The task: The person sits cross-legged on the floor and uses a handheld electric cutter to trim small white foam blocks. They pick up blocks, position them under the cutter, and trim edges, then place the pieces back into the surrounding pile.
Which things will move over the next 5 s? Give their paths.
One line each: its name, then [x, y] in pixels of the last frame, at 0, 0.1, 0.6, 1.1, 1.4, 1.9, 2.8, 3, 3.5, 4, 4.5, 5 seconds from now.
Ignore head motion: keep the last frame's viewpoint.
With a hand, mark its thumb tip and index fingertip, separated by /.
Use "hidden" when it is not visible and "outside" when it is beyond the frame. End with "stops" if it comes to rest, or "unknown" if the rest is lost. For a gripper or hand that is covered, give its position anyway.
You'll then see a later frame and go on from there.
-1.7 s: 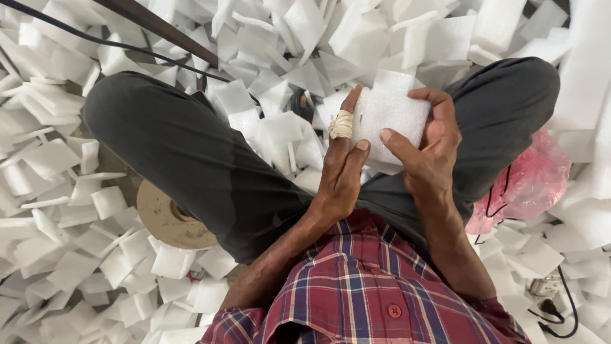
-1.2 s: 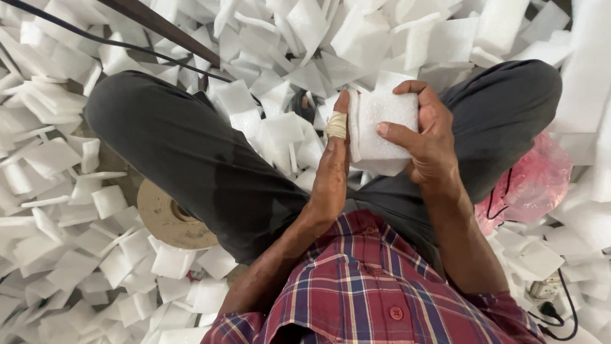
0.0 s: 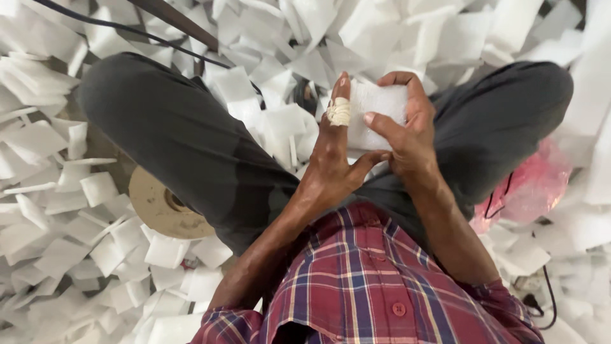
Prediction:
white foam corner piece: [376, 116] [374, 127] [372, 137] [370, 141] [374, 141] [339, 71] [406, 132] [397, 152] [390, 161] [386, 99] [372, 79] [377, 172]
left hand: [385, 156]/[340, 81] [380, 164]/[343, 92] [374, 171]/[349, 100] [358, 173]/[344, 101] [358, 173]/[347, 109] [287, 94]/[303, 76] [369, 149]/[375, 113] [358, 169]/[368, 133] [352, 162]/[362, 134] [346, 90]/[342, 55] [337, 64]/[336, 29] [350, 150]/[361, 127]
right hand: [370, 118]/[384, 82] [368, 128]/[380, 96] [369, 136]/[381, 106] [406, 149]/[400, 123] [399, 142]/[391, 133] [370, 93]/[383, 47] [486, 153]/[448, 138] [466, 162]/[435, 156] [398, 142]/[410, 103] [390, 75]/[398, 33] [378, 52]/[388, 7] [393, 152]/[409, 120]

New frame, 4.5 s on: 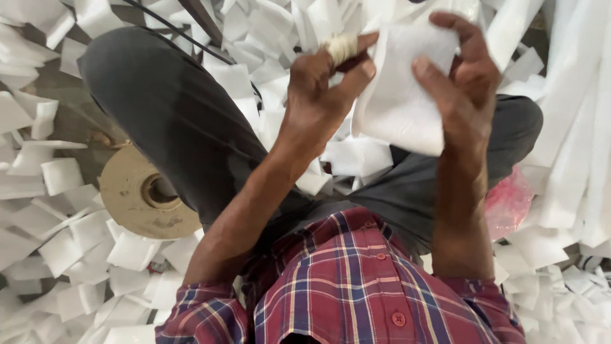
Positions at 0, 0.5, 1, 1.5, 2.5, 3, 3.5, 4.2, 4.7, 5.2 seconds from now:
white foam corner piece: [403, 88] [385, 179] [395, 166] hidden hidden hidden hidden hidden hidden hidden
flat white foam square: hidden hidden hidden hidden [355, 102] [353, 102] [358, 103] [365, 116] [329, 90] [332, 91]
L-shaped white foam piece: [417, 104] [417, 104] [417, 104] [417, 104] [385, 102] [408, 96] [412, 81] [372, 79] [372, 79] [393, 65]
left hand: [373, 68]/[374, 36] [361, 155]/[372, 134] [350, 146]/[355, 134] [345, 130]/[336, 118] [342, 106]/[337, 93] [345, 117]/[339, 93] [342, 120]/[345, 95] [353, 120]/[349, 108] [321, 101]/[324, 98] [321, 101]/[320, 96]
right hand: [415, 62]/[429, 23] [404, 160]/[422, 133] [412, 142]/[398, 121] outside [385, 111]/[387, 92] [399, 108]/[398, 96] [454, 78]/[441, 73] [388, 118]/[384, 97] [360, 85]/[388, 53] [402, 69]/[421, 48]

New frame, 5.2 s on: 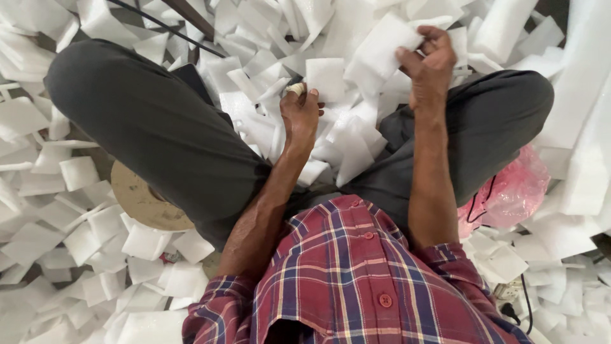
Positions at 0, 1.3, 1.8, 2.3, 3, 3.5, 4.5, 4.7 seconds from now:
flat white foam square: [326, 79] [354, 88] [333, 70] [345, 83] [361, 101] [363, 105] [358, 103] [359, 96]
L-shaped white foam piece: [387, 48] [407, 93] [377, 77] [365, 31] [417, 111] [402, 107] [393, 103] [396, 95]
left hand: [315, 90]/[313, 85] [345, 102]/[338, 72] [341, 93]/[326, 83] [311, 81]/[312, 61] [354, 99]/[359, 69] [362, 106]/[365, 74] [335, 93]/[356, 60] [314, 86]/[352, 55]
right hand: [397, 51]/[417, 26] [413, 113]/[439, 110] [378, 103]/[390, 83] [374, 47]/[391, 20] [414, 134]/[447, 101] [400, 120]/[444, 83] [388, 109]/[415, 68] [390, 103]/[418, 58]

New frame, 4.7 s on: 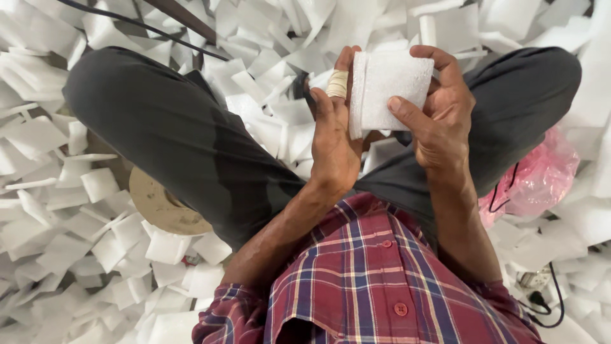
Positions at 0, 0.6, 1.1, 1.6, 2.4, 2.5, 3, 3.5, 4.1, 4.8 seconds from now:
flat white foam square: [357, 96] [353, 27] [348, 75] [355, 116] [353, 121] [350, 117] [349, 102] [355, 110] [354, 113] [358, 85]
L-shaped white foam piece: [395, 91] [399, 14] [378, 72] [379, 115] [386, 122] [384, 125] [386, 114] [393, 128] [387, 128] [396, 87]
left hand: [310, 90]/[348, 55] [270, 27]/[357, 5] [321, 78]/[337, 39] [342, 126]/[344, 88] [302, 126]/[346, 83] [316, 117]/[339, 85] [351, 140]/[340, 88] [356, 137]/[346, 93] [354, 136]/[348, 93] [296, 102]/[332, 55]
right hand: [391, 99]/[416, 50] [397, 27]/outside [366, 83]/[385, 37] [365, 124]/[383, 90] [391, 134]/[400, 91] [387, 137]/[398, 95] [393, 148]/[434, 88] [398, 119]/[407, 100] [393, 112]/[392, 94] [393, 66]/[389, 46]

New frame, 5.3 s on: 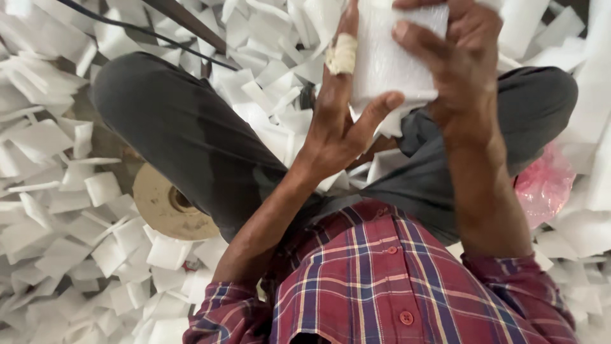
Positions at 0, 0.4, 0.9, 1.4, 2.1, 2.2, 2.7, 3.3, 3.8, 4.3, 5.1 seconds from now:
flat white foam square: [357, 53] [370, 125] [373, 140] [365, 140] [354, 166] [350, 163] [346, 126] [353, 97] [332, 65] [341, 119] [330, 56]
L-shaped white foam piece: [399, 53] [402, 129] [401, 146] [401, 149] [385, 149] [382, 147] [387, 127] [402, 84] [383, 62] [383, 119] [370, 59]
left hand: [398, 100]/[344, 23] [400, 164]/[369, 96] [398, 176]/[384, 116] [392, 186]/[373, 107] [346, 139]/[379, 138] [342, 133]/[377, 136] [359, 142]/[346, 105] [349, 83]/[352, 58] [344, 68]/[348, 35] [355, 125]/[355, 91] [345, 50]/[336, 27]
right hand: [400, 35]/[403, 11] [399, 110]/[400, 96] [398, 129]/[398, 117] [440, 129]/[424, 108] [403, 140]/[409, 120] [398, 139]/[405, 118] [399, 126]/[415, 115] [409, 57]/[410, 53] [392, 31]/[391, 26] [386, 109]/[393, 102] [388, 68]/[367, 44]

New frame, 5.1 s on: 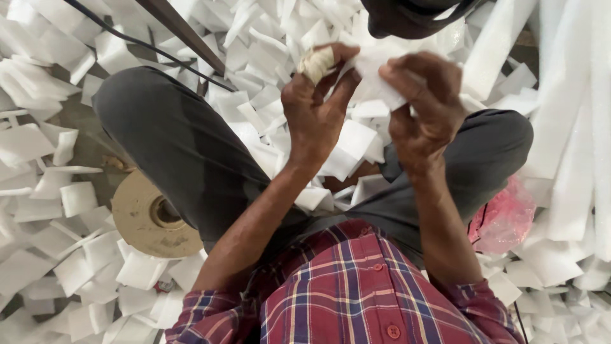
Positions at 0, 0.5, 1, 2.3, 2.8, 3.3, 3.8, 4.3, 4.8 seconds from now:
flat white foam square: [346, 75] [343, 114] [332, 57] [362, 178] [359, 139] [352, 95] [344, 156] [342, 159] [363, 163]
L-shaped white foam piece: [382, 81] [376, 118] [377, 56] [392, 176] [392, 144] [393, 96] [372, 158] [368, 165] [385, 164]
left hand: [358, 72]/[354, 51] [358, 108]/[356, 97] [327, 70]/[326, 66] [361, 116]/[379, 141] [359, 126]/[358, 110] [353, 75]/[353, 56] [343, 142]/[348, 135] [342, 141]/[347, 130] [349, 148]/[350, 139]
right hand: [396, 91]/[383, 67] [380, 117]/[382, 103] [412, 71]/[417, 27] [398, 159]/[411, 126] [397, 124]/[408, 91] [405, 67]/[423, 35] [391, 142]/[389, 119] [385, 157]/[382, 132] [393, 152]/[385, 135]

